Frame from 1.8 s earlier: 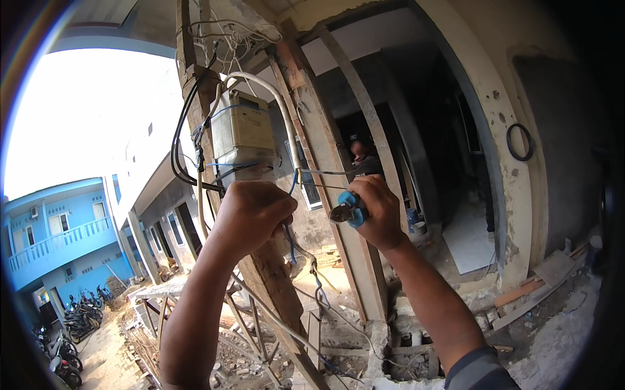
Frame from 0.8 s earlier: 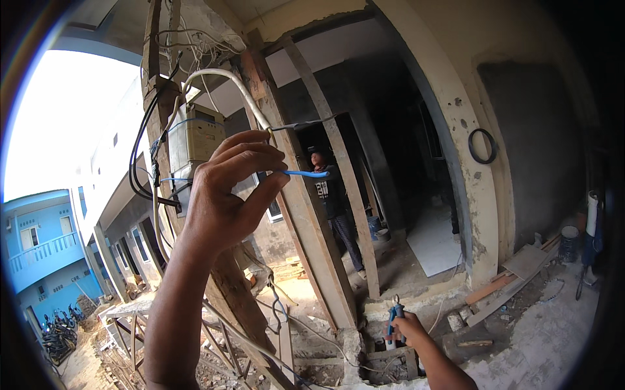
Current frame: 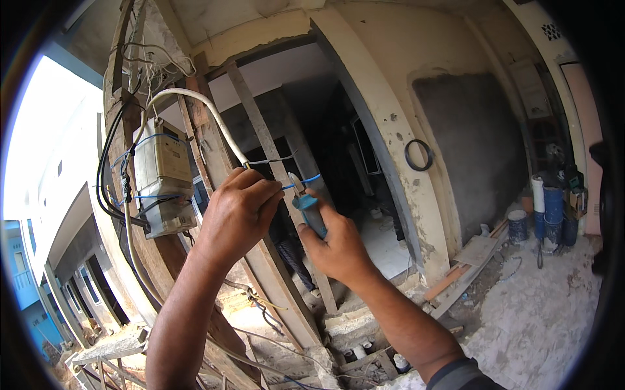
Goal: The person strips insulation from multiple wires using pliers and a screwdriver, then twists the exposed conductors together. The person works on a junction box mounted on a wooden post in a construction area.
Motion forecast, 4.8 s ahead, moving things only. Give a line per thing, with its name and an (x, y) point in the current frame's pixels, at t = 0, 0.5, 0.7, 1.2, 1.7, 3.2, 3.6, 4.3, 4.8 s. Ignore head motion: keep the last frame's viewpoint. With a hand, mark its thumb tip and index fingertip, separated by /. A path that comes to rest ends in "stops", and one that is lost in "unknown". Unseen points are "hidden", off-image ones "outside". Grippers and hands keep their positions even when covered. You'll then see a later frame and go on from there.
blue-handled pliers: (307, 204) (297, 186) (300, 198) (294, 217) (304, 203) (285, 204) (287, 199) (404, 312) (431, 374)
white cable with blue and black wires: (221, 127) (221, 123) (221, 122) (219, 136) (220, 132) (215, 142) stops
left hand: (276, 196)/(277, 189) (269, 187)/(269, 182) (269, 195)/(266, 193) (266, 211)/(265, 207) (301, 215)/(271, 197) (287, 219)/(254, 211) (286, 211)/(247, 210) (181, 296)/(152, 269) (195, 382)/(192, 376)
right hand: (303, 227)/(310, 191) (283, 188)/(288, 171) (288, 210)/(292, 199) (284, 228)/(291, 211) (293, 215)/(313, 197) (278, 220)/(281, 218) (276, 220)/(272, 216) (394, 316)/(394, 319) (422, 380)/(423, 382)

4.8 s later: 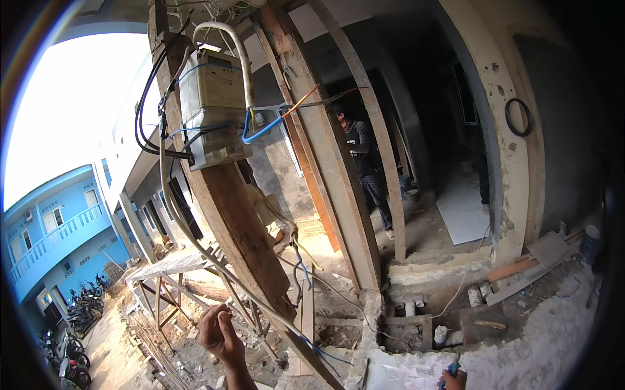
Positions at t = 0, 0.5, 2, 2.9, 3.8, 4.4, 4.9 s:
blue-handled pliers: (453, 370) (441, 378) hidden hidden hidden (442, 347) (330, 229)
grey cable with black, blue and yellow wires: (293, 232) (293, 232) (274, 235) (234, 175) (220, 164) (214, 181) (221, 190)
left hand: (222, 314)/(222, 307) (248, 314)/(248, 310) (279, 220)/(282, 217) (237, 183)/(253, 201) (219, 171)/(239, 190) (223, 185)/(238, 195) (223, 196)/(233, 207)
right hand: (442, 373)/(443, 375) (433, 383)/(433, 387) outside (438, 387)/outside (440, 385)/(440, 389) (432, 357)/(437, 354) (315, 245)/(315, 237)

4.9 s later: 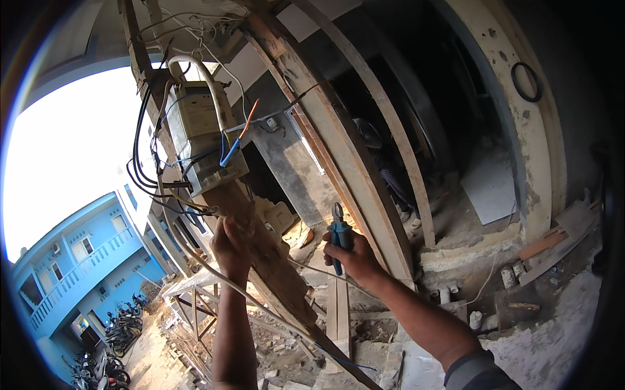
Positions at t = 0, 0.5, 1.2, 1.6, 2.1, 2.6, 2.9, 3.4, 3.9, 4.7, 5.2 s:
blue-handled pliers: (339, 232) (266, 208) (265, 206) (264, 204) (266, 205) (269, 207) (269, 205) (270, 205) (274, 204) stops
grey cable with black, blue and yellow wires: (219, 214) (213, 212) (227, 198) (230, 192) (225, 194) (223, 212) (227, 216) (223, 214) (210, 215) (204, 216) (209, 212)
left hand: (227, 216)/(240, 224) (229, 217)/(233, 217) (245, 205)/(243, 211) (246, 201)/(241, 205) (240, 198)/(238, 206) (233, 213)/(193, 210) (234, 210)/(200, 201) (239, 214)/(212, 213) (234, 211)/(201, 192) (235, 212)/(195, 189) (235, 210)/(216, 180)
right hand: (325, 249)/(325, 242) (248, 216)/(254, 219) (252, 217)/(256, 215) (250, 216)/(254, 214) (251, 216)/(255, 219) (251, 220)/(255, 218) (251, 221)/(257, 218) (256, 220)/(260, 219) (261, 219)/(263, 218) stops

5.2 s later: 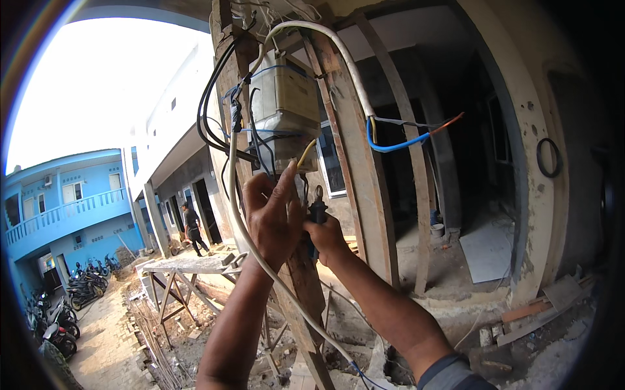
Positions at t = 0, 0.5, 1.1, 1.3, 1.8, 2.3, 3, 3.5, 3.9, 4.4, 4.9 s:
blue-handled pliers: (317, 210) (326, 214) (327, 233) (353, 222) (465, 354) (469, 359) (474, 368) (475, 296) (462, 302) (471, 312) (473, 317)
grey cable with black, blue and yellow wires: (295, 195) (319, 214) (328, 215) (332, 217) (330, 215) (330, 215) (330, 215) (330, 215) (327, 200) (333, 193) (345, 193)
left hand: (292, 204)/(289, 165) (300, 220)/(276, 199) (256, 264)/(249, 254) (239, 286)/(233, 278) (257, 385)/(256, 386) outside (248, 311)/(252, 303) (348, 217)/(328, 200) (357, 168)/(356, 202) (359, 186)/(346, 183) (374, 182)/(365, 175)
right hand: (300, 221)/(300, 218) (304, 220)/(304, 220) (317, 213)/(319, 219) (337, 217)/(338, 224) (455, 362)/(457, 359) unknown

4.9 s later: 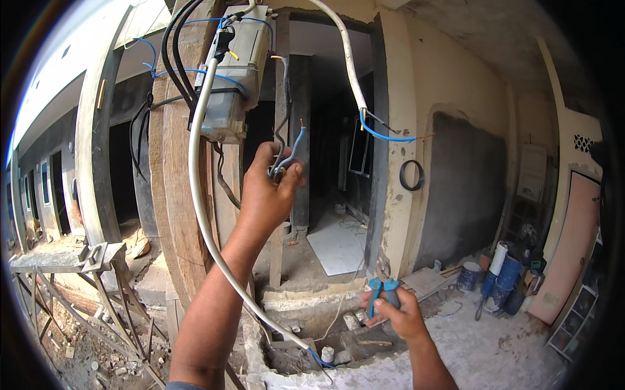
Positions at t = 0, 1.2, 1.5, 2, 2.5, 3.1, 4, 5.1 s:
blue-handled pliers: (383, 288) (361, 177) (358, 169) (365, 171) (361, 165) (348, 188) (329, 179) (340, 189)
grey cable with black, blue and yellow wires: (275, 172) (283, 161) (285, 161) (288, 159) (278, 161) (290, 163) (286, 156) (300, 170)
left hand: (299, 166)/(288, 158) (297, 169)/(289, 164) (304, 169)/(284, 169) (307, 170)/(284, 174) (305, 171)/(281, 174) (304, 175)/(298, 181) (309, 170)/(304, 180) (311, 182)/(306, 187)
right hand: (377, 301)/(371, 287) (369, 205)/(378, 186) (373, 197)/(383, 184) (377, 196)/(390, 187) (368, 192)/(382, 192) (344, 210)/(354, 187) (318, 187)/(326, 167) (332, 204)/(342, 201)

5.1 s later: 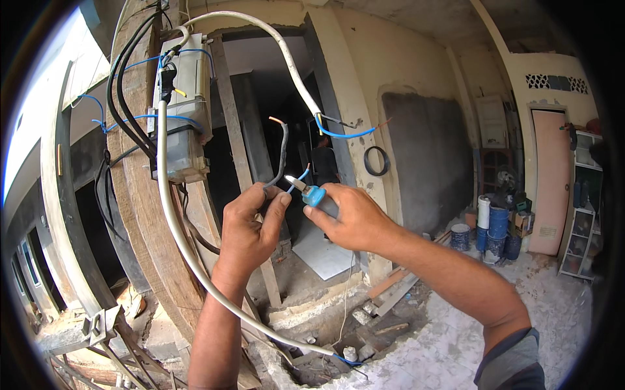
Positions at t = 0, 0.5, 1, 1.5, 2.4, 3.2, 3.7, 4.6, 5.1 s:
blue-handled pliers: (313, 196) (294, 188) (323, 201) (304, 189) (318, 199) (318, 201) stops
grey cable with black, blue and yellow wires: (270, 189) (256, 183) (280, 197) (264, 183) (269, 187) (264, 185) stops
right hand: (311, 212)/(319, 207) (278, 198)/(283, 183) (331, 223)/(336, 215) (294, 199)/(301, 190) (322, 222)/(324, 206) (323, 221)/(324, 201) (321, 222)/(321, 202) (319, 222)/(326, 212) (319, 226)/(320, 202)

